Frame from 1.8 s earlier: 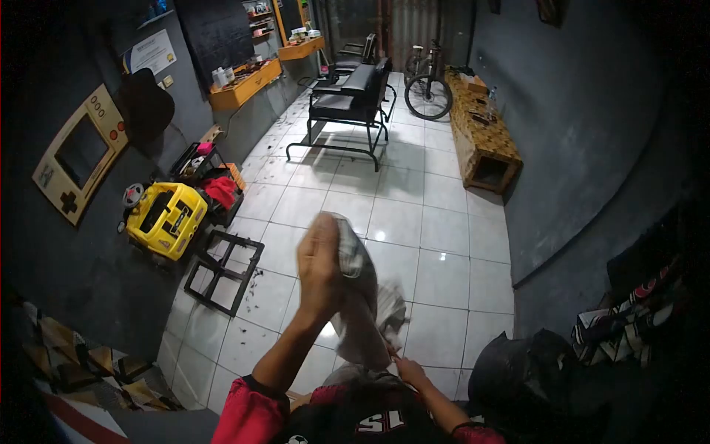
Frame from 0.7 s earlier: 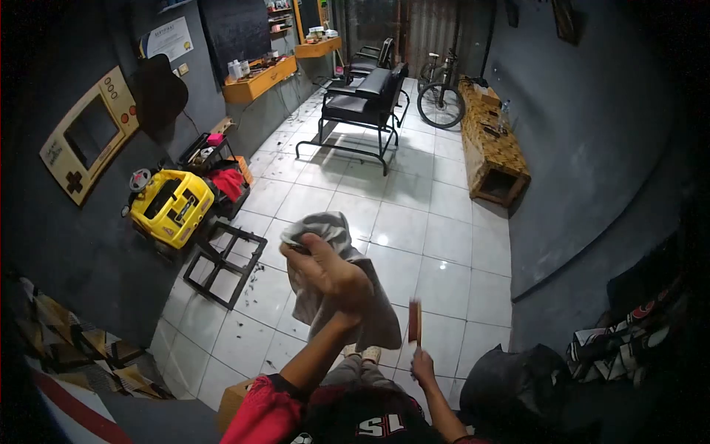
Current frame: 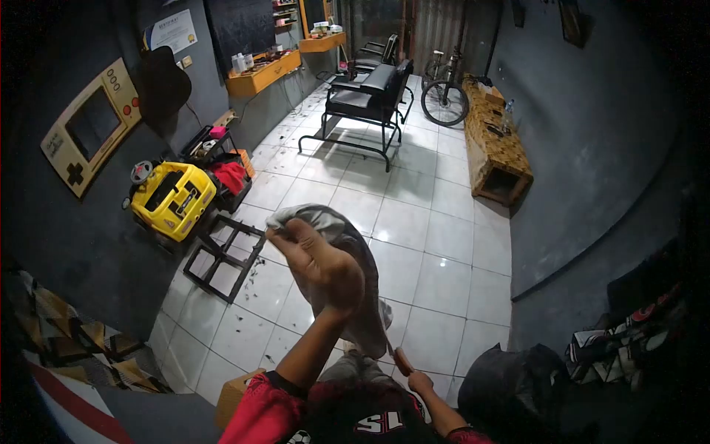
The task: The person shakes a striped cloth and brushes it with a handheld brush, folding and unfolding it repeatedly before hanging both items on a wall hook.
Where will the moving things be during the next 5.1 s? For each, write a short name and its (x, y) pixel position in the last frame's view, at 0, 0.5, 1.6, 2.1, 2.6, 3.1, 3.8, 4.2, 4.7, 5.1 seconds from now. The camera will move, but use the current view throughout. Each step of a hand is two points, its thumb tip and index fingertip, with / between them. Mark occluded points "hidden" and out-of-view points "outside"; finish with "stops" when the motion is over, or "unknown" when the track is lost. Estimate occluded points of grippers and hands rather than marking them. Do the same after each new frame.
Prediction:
grey and white striped cloth: (353, 272) (353, 285) (344, 316) (360, 338) (383, 266) (365, 353) (368, 338) (352, 326) (379, 337) (363, 315)
wooden hand brush: (403, 363) (335, 290) (392, 270) (406, 277) (539, 248) (431, 306) (391, 358) (430, 275) (414, 285) (432, 280)
left hand: (314, 228)/(286, 214) (345, 279)/(327, 269) (391, 299)/(388, 293) (323, 312)/(325, 303) (286, 257)/(287, 241) (305, 332)/(306, 323) (291, 356)/(295, 348) (312, 296)/(284, 299) (358, 325)/(365, 320) (367, 333)/(374, 325)
right hand: (408, 377)/(412, 379) (389, 328)/(390, 321) (380, 320)/(386, 312) (426, 311)/(425, 304) (488, 271)/(491, 261) (446, 344)/(445, 336) (418, 384)/(414, 378) (411, 349)/(409, 333) (407, 340)/(420, 329) (403, 335)/(412, 331)

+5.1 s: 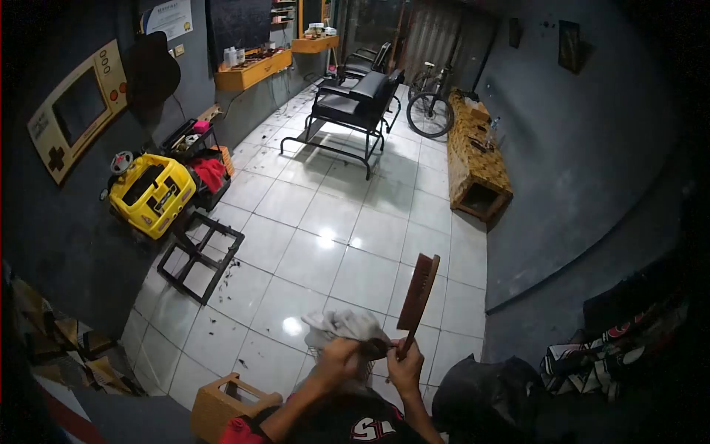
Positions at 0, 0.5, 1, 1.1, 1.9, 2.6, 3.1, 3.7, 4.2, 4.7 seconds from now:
grey and white striped cloth: (349, 331) (326, 332) (343, 335) (345, 343) (353, 350) (353, 347) (354, 354) (354, 362) (359, 361) (363, 365)
wooden hand brush: (418, 297) (358, 321) (402, 296) (397, 297) (408, 342) (418, 327) (416, 339) (398, 339) (406, 332) (425, 328)
left hand: (354, 350)/(362, 342) (337, 347)/(333, 329) (330, 350)/(321, 338) (337, 353)/(326, 344) (333, 334)/(355, 332) (317, 351)/(307, 317) (297, 348)/(302, 342) (297, 339)/(303, 331) (308, 327)/(312, 326) (317, 364)/(317, 345)
right hand: (388, 351)/(397, 346) (361, 376)/(367, 373) (400, 359)/(399, 352) (401, 366)/(396, 356) (372, 368)/(372, 354) (417, 358)/(420, 354) (417, 368)/(423, 366) (402, 374)/(409, 374) (408, 379)/(421, 370) (422, 373)/(432, 370)

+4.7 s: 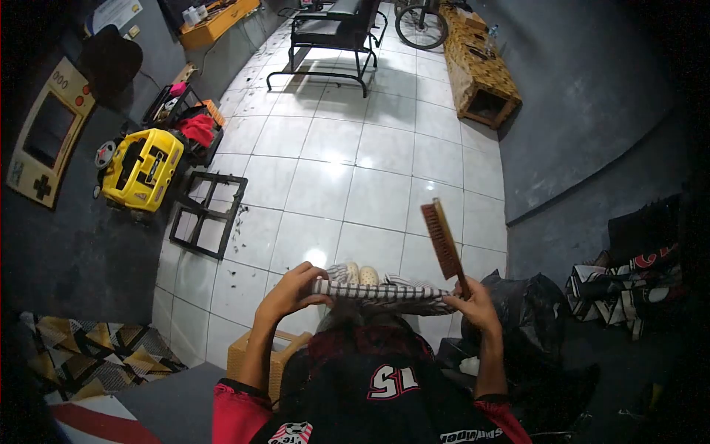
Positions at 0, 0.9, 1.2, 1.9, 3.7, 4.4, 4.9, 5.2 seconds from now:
grey and white striped cloth: (379, 294) (385, 235) (368, 266) (372, 279) (627, 302) hidden hidden hidden
wooden hand brush: (445, 244) (526, 173) (403, 300) (422, 273) (634, 320) hidden hidden hidden
left hand: (327, 300)/(324, 279) (304, 204)/(297, 173) (327, 318)/(337, 308) (316, 299)/(319, 286) (630, 240)/(630, 249) unknown
right hand: (447, 299)/(458, 293) (481, 220)/(490, 207) (427, 319)/(428, 317) (429, 313)/(433, 311) (626, 303)/(623, 300) unknown

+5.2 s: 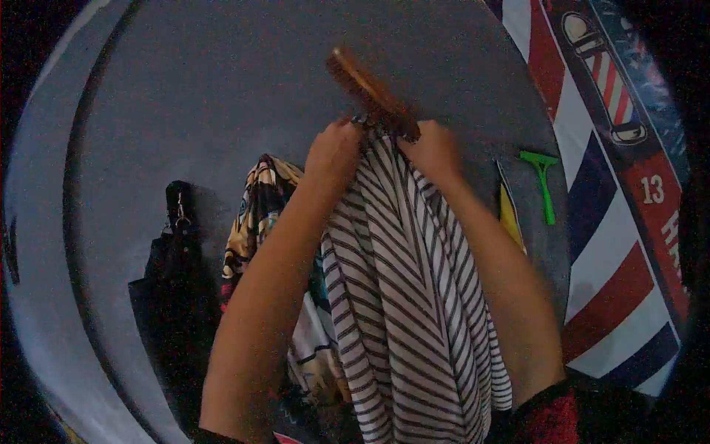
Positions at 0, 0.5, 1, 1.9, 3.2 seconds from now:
grey and white striped cloth: (410, 294) (411, 285) (414, 319) (417, 338) hidden
wooden hand brush: (374, 94) (382, 96) (387, 138) (408, 372) hidden
left hand: (353, 138)/(357, 134) (362, 140)/(356, 143) (401, 185)/(379, 179) (415, 406)/(414, 394) unknown
right hand: (401, 140)/(415, 134) (401, 142)/(415, 141) (408, 187)/(415, 178) (435, 393)/(436, 383) unknown

